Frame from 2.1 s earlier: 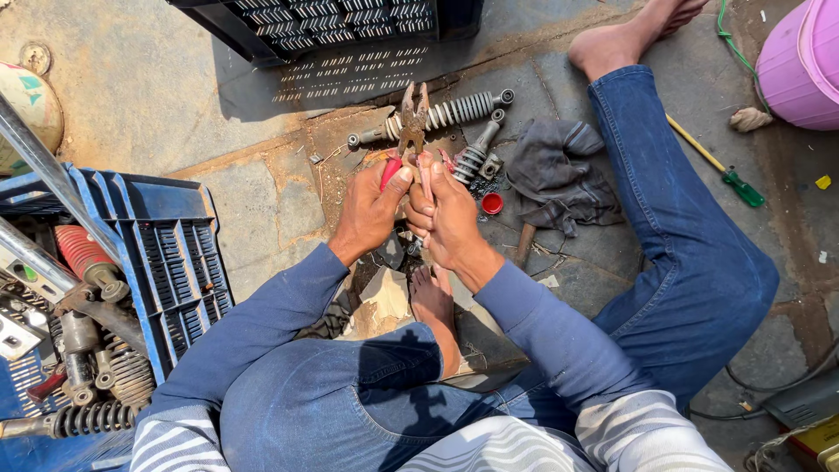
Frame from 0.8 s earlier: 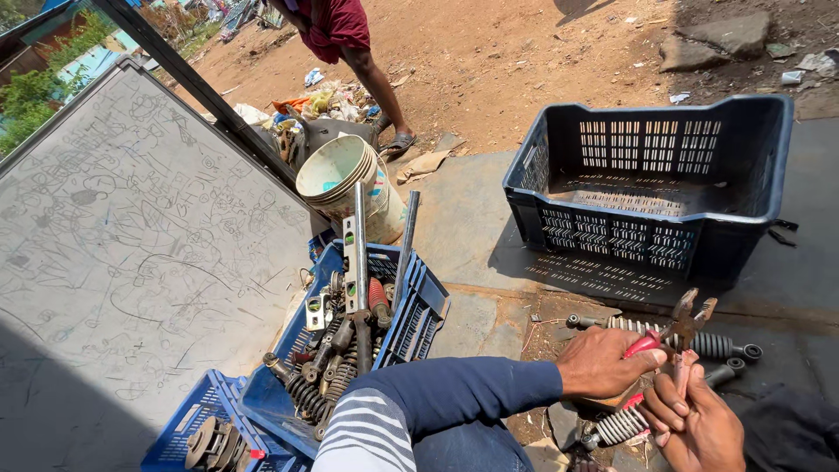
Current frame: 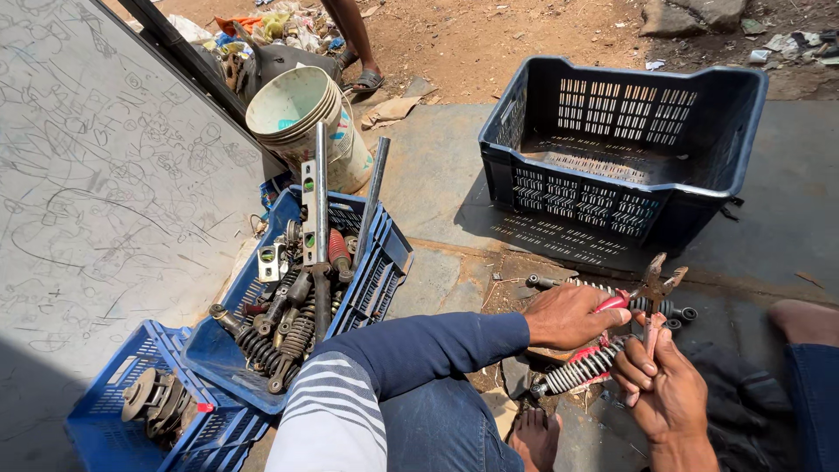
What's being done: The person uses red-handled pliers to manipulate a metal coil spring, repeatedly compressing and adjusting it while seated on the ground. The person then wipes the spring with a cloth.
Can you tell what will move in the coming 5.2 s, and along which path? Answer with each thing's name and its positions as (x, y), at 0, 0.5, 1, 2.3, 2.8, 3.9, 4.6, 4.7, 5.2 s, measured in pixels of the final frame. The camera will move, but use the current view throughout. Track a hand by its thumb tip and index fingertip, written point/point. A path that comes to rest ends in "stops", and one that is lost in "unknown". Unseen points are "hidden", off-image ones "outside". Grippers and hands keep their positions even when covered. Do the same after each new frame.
rusty red-handled pliers: (652, 299) (647, 306) (665, 307) (660, 308) (652, 298) (650, 303) (663, 307) stops
left hand: (626, 317)/(601, 325) (635, 325)/(626, 349) (640, 330)/(609, 343) (636, 328)/(619, 346) (635, 323)/(613, 341) (649, 320)/(629, 346) (647, 332)/(613, 342) (651, 324)/(629, 337) (655, 329)/(628, 338)
right hand: (667, 332)/(636, 318) (652, 336)/(632, 332) (683, 338)/(645, 327) (677, 339)/(640, 329) (669, 331)/(634, 328) (660, 330)/(633, 336) (676, 340)/(646, 334) (676, 338)/(649, 329) (693, 342)/(655, 324)

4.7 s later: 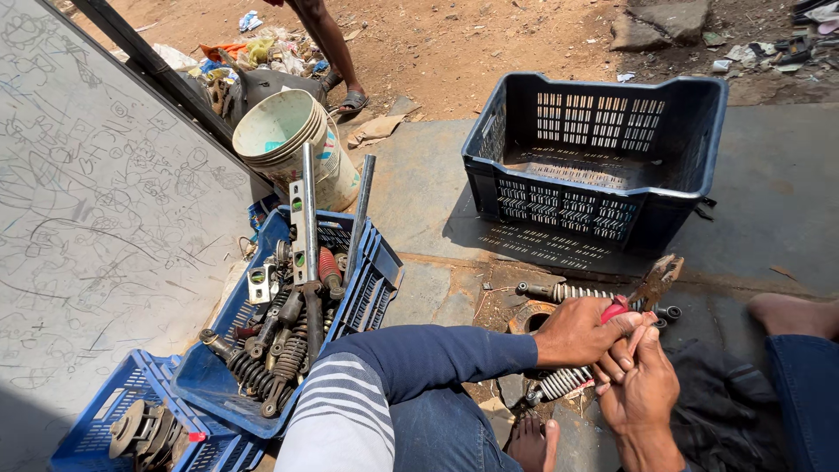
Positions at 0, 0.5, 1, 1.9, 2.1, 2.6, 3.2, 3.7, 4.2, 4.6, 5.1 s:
rusty red-handled pliers: (646, 295) (649, 296) (660, 298) (654, 306) (663, 305) (654, 275) (667, 292) (660, 296) (651, 285) (667, 289) (674, 301)
left hand: (635, 313)/(616, 329) (639, 318)/(615, 330) (662, 318)/(653, 334) (636, 334)/(599, 337) (641, 328)/(613, 338) (657, 306)/(641, 327) (668, 319)/(644, 333) (670, 322)/(647, 328) (650, 312)/(639, 310) (649, 320)/(635, 312) (648, 326)/(640, 310)
right hand: (661, 326)/(634, 319) (676, 328)/(639, 313) (670, 333)/(642, 315) (693, 341)/(653, 327) (704, 345)/(665, 320) (668, 317)/(638, 295) (670, 327)/(638, 311) (665, 329)/(637, 321) (644, 337)/(645, 317) (666, 339)/(668, 321) (686, 350)/(666, 333)

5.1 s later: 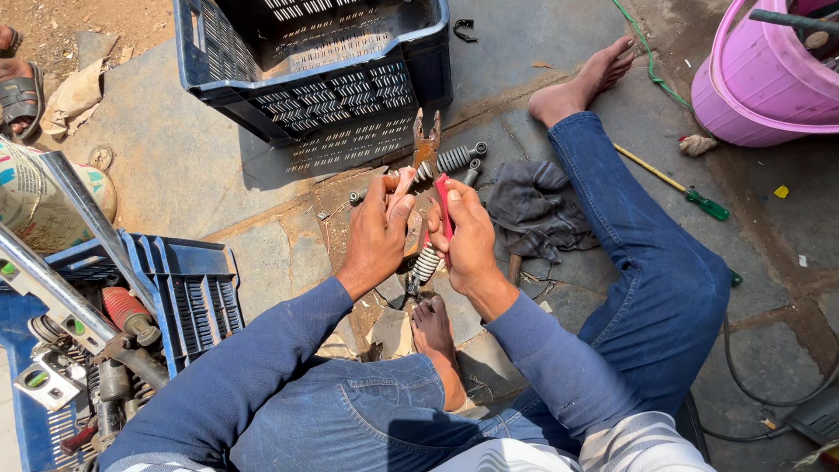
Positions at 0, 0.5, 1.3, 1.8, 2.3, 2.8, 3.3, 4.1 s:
rusty red-handled pliers: (425, 157) (423, 167) (417, 164) (396, 170) (403, 160) (407, 170) (414, 164) (417, 187)
left hand: (411, 196)/(401, 183) (416, 192)/(410, 195) (415, 193)/(405, 200) (389, 205)/(372, 202) (407, 192)/(392, 195) (391, 200)/(377, 200) (411, 193)/(401, 202) (408, 224)/(396, 207)
right hand: (454, 195)/(438, 186) (455, 195)/(426, 182) (432, 197)/(404, 194) (431, 195)/(400, 183) (421, 197)/(392, 193) (439, 199)/(411, 186) (433, 198)/(403, 194) (448, 215)/(415, 206)

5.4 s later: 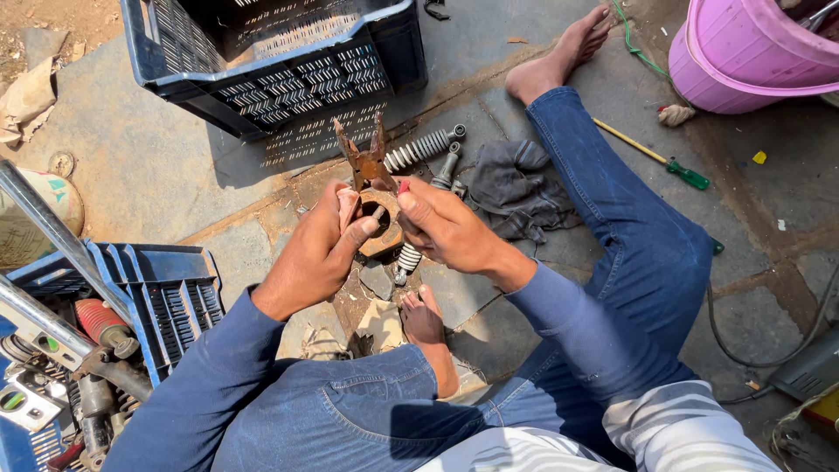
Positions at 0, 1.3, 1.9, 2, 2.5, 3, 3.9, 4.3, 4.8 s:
rusty red-handled pliers: (370, 170) (383, 154) (395, 137) (413, 139) (405, 148) (391, 139) (396, 144) (406, 137) (410, 144)
left hand: (379, 205)/(364, 193) (377, 178)/(368, 185) (388, 170)/(382, 175) (400, 169)/(392, 167) (394, 168)/(388, 180) (378, 172)/(377, 180) (383, 171)/(380, 179) (391, 170)/(391, 182) (397, 165)/(391, 177)
right hand: (410, 196)/(378, 189) (414, 176)/(394, 196) (420, 164)/(390, 170) (428, 170)/(394, 169) (421, 170)/(385, 170) (417, 173)/(387, 174) (432, 165)/(404, 179) (428, 165)/(396, 181) (427, 166)/(401, 187)

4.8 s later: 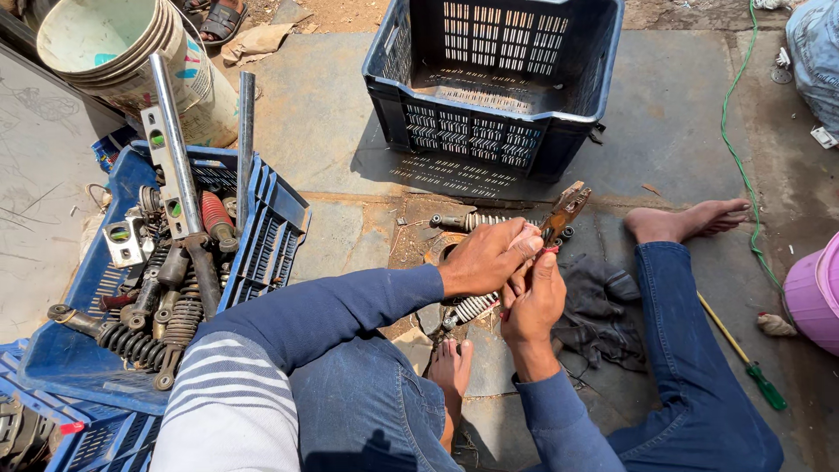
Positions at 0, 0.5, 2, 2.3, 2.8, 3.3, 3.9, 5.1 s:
rusty red-handled pliers: (553, 228) (547, 213) (541, 213) (539, 211) (539, 240) (513, 250) (528, 242) (529, 244)
left hand: (539, 238)/(522, 243) (522, 231)/(515, 231) (527, 232)/(522, 234) (526, 230)/(510, 237) (526, 268)/(496, 258) (501, 272)/(482, 269) (510, 250)/(516, 267) (512, 242)/(522, 267)
right hand: (556, 251)/(524, 254) (560, 249)/(531, 230) (547, 249)/(519, 228) (545, 247)/(515, 224) (579, 272)/(585, 258) (513, 327)/(532, 302) (553, 293)/(558, 266) (589, 279)/(575, 244)

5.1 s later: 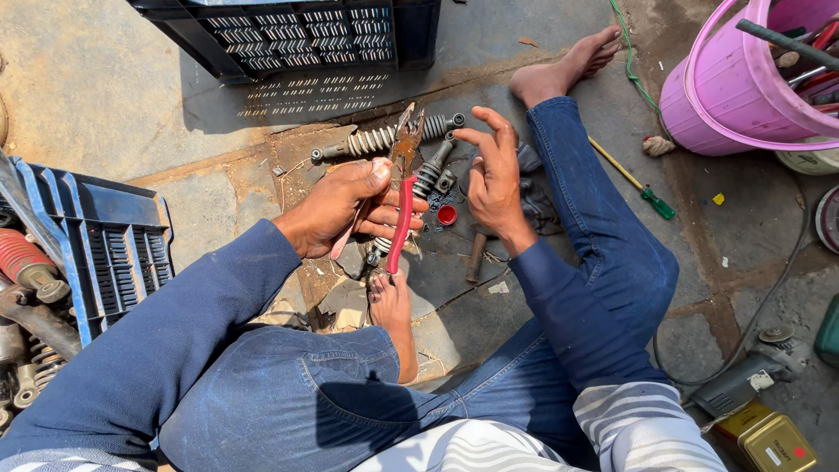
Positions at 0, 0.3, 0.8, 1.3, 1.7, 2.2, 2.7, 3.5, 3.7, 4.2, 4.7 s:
rusty red-handled pliers: (402, 156) (399, 156) (397, 155) (407, 167) (401, 159) (407, 153) (406, 152) (407, 150) (399, 136) (407, 132) (389, 122)
left hand: (383, 161)/(404, 184) (387, 173)/(393, 195) (381, 175)/(393, 182) (391, 173)/(403, 192) (388, 163)/(405, 181) (387, 159)/(403, 180) (386, 160)/(404, 181) (392, 178)/(401, 193) (391, 158)/(390, 184) (391, 158)/(394, 176) (383, 146)/(374, 174)
right hand: (480, 169)/(453, 136) (465, 223)/(438, 206) (456, 220)/(434, 203) (454, 171)/(410, 149) (460, 170)/(411, 142) (464, 163)/(412, 131) (466, 168)/(421, 139) (439, 166)/(437, 143) (429, 166)/(437, 142) (413, 176)/(431, 142) (407, 151)/(420, 114)

